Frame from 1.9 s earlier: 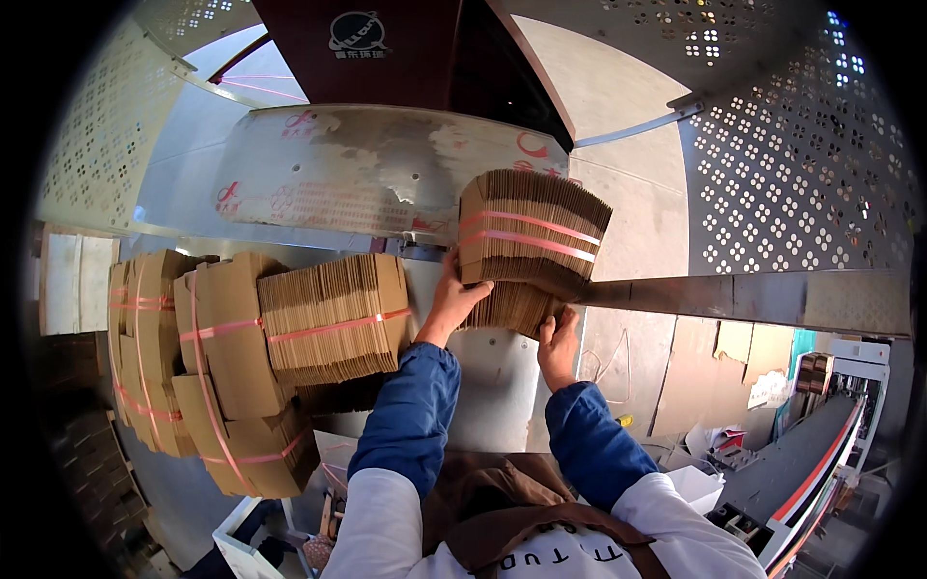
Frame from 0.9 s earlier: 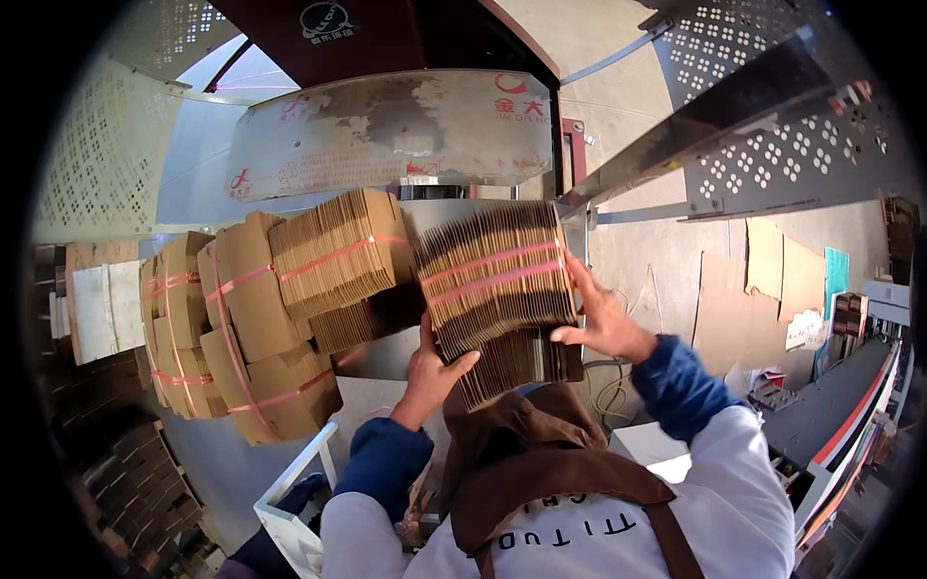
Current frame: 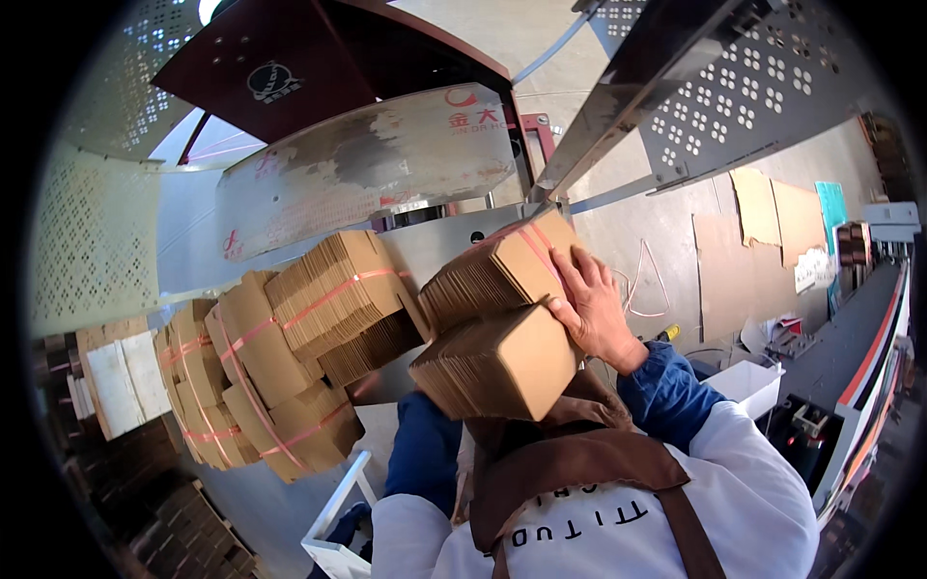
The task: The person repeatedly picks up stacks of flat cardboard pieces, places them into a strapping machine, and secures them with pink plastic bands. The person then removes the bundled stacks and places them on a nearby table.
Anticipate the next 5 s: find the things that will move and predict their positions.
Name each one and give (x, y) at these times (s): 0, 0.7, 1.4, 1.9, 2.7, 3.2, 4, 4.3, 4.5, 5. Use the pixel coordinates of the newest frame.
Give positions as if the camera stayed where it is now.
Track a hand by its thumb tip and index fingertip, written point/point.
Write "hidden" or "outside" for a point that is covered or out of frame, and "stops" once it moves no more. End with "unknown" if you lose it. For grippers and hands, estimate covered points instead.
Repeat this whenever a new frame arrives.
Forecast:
cardboard stack with two parallel pink bands: (500, 316) (510, 290) (536, 274) (536, 274) (536, 274) (529, 292) (521, 288) (517, 295) (501, 284) (463, 218)
cardboard stack with one pink band: (342, 304) (342, 304) (349, 290) (335, 268) (366, 327) (372, 320) (382, 317) (380, 317) (363, 289) (336, 214)
left hand: (437, 321)/(464, 312) (450, 332)/(461, 321) (334, 345)/(300, 337) (301, 301)/(282, 293) (387, 412)/(381, 399) (334, 311)/(293, 301) (313, 309)/(325, 300) (302, 307)/(340, 299) (286, 280)/(323, 278) (271, 197)/(302, 201)
right hand: (548, 305)/(558, 256) (556, 302)/(574, 264) (400, 242)/(420, 250) (389, 206)/(371, 227) (369, 357)/(350, 299) (567, 297)/(605, 267) (593, 267)/(587, 270) (567, 290)/(553, 288) (552, 280)/(536, 280) (531, 222)/(521, 226)

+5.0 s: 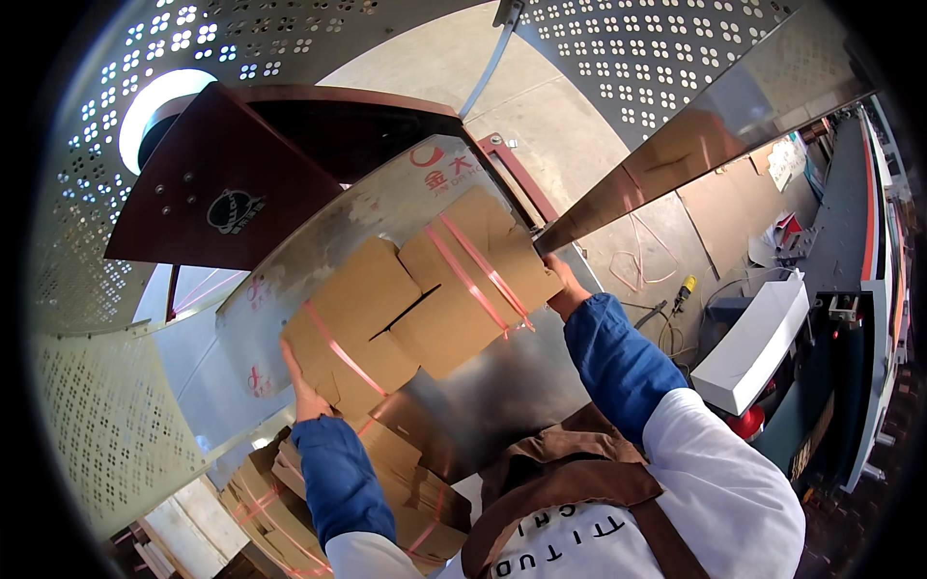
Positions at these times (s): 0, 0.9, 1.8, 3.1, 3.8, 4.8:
cardboard stack with two parallel pink bands: (472, 278) (491, 248) (499, 256) (495, 258) (498, 258) (493, 252)
cardboard stack with one pink band: (355, 329) (373, 306) (374, 318) (382, 315) (381, 306) (373, 297)
left hand: (284, 341)/(313, 329) (305, 308)/(335, 292) (333, 339)/(348, 326) (345, 335)/(353, 329) (340, 338)/(352, 328) (339, 239)/(348, 242)
right hand: (538, 255)/(530, 263) (457, 318)/(427, 288) (471, 310)/(444, 280) (467, 310)/(442, 281) (462, 312)/(437, 283) (481, 334)/(452, 301)

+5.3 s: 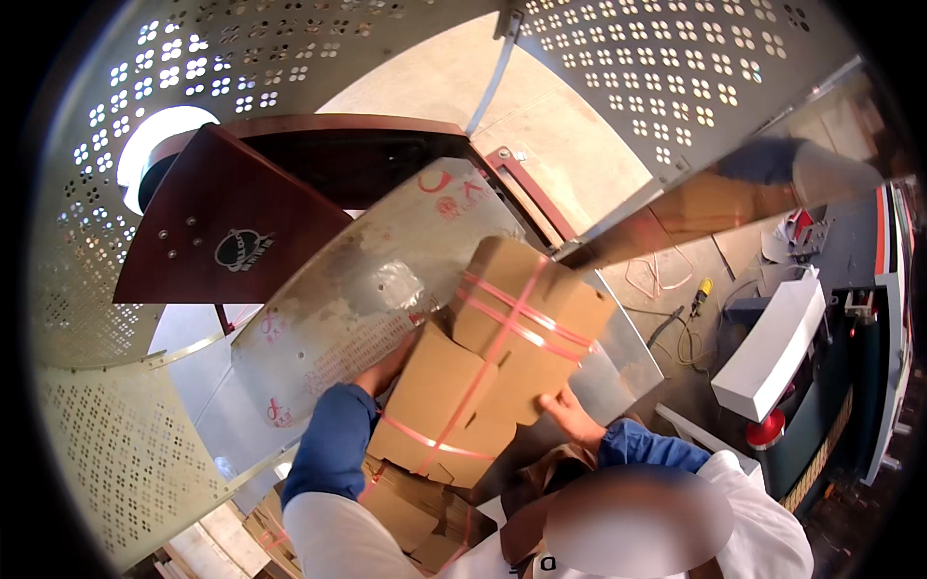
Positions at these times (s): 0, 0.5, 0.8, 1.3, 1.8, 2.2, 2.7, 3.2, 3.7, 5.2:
cardboard stack with two parallel pink bands: (527, 321) (503, 283) (498, 268) (498, 268) (498, 268) (498, 268) (492, 272) stops
cardboard stack with one pink band: (446, 408) (532, 404) (560, 388) (560, 388) (560, 388) (560, 388) (550, 386) (552, 383) (556, 378) (548, 380)
cross-strapped double cardboard bundle: (413, 514) (413, 514) (413, 514) (399, 513) (433, 405) (430, 395) (428, 394) (433, 391) (438, 388) (418, 392)
left hand: (417, 338)/(413, 333) (474, 374)/(494, 373) (460, 410)/(434, 404) (410, 552)/(408, 542) (422, 461)/(412, 449) (366, 447)/(383, 428) (364, 401)/(375, 382) (356, 391)/(377, 374) (369, 389)/(384, 372) (355, 391)/(377, 379)
right hand: (542, 393)/(546, 363) (566, 318)/(564, 297) (595, 312)/(594, 276) (481, 541)/(468, 498) (522, 480)/(515, 439) (618, 258)/(604, 248) (592, 272)/(567, 282) (591, 273)/(568, 286) (593, 272)/(571, 286) (582, 281)/(566, 291)

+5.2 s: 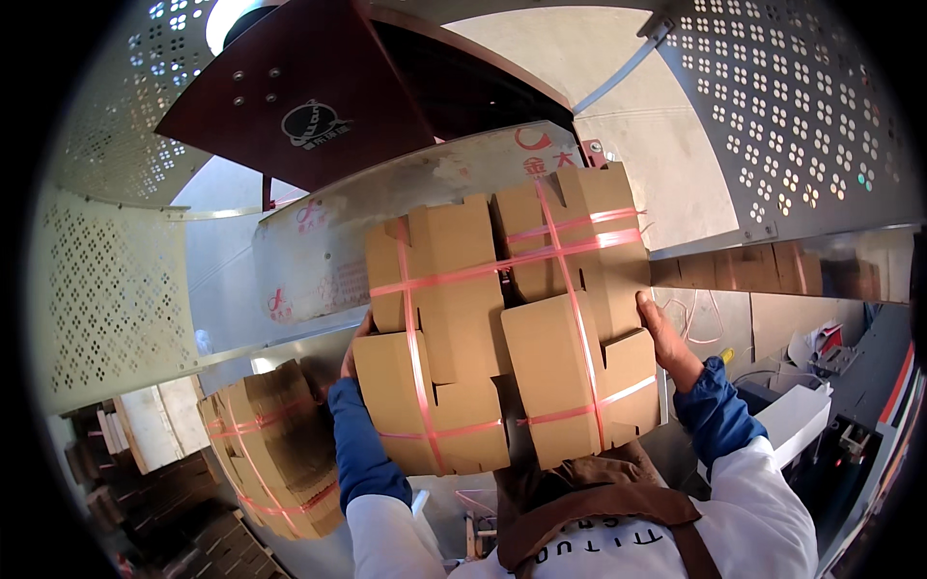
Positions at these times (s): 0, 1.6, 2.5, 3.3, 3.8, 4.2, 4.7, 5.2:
cardboard stack with two parallel pink bands: (571, 239) (374, 433) (443, 430) (451, 417) stops
cardboard stack with one pink band: (579, 376) (410, 317) (419, 308) (423, 296) (428, 291) (428, 287) (427, 291) (427, 294)
cross-strapped double cardboard bundle: (435, 336) (540, 394) (580, 329) (576, 332) (578, 332) (578, 327) (576, 327) (569, 327)
left hand: (372, 309)/(399, 306) (334, 403)/(337, 381) (364, 331)/(394, 325) (468, 330)/(449, 290) (471, 337)/(454, 295) (472, 334)/(456, 293) (469, 334)/(453, 293) (464, 327)/(447, 286)
right hand: (642, 296)/(620, 299) (600, 416)/(609, 388) (589, 324)/(587, 281) (585, 308)/(596, 259) (585, 314)/(595, 268) (584, 311)/(594, 266) (577, 314)/(589, 267) (573, 305)/(586, 259)

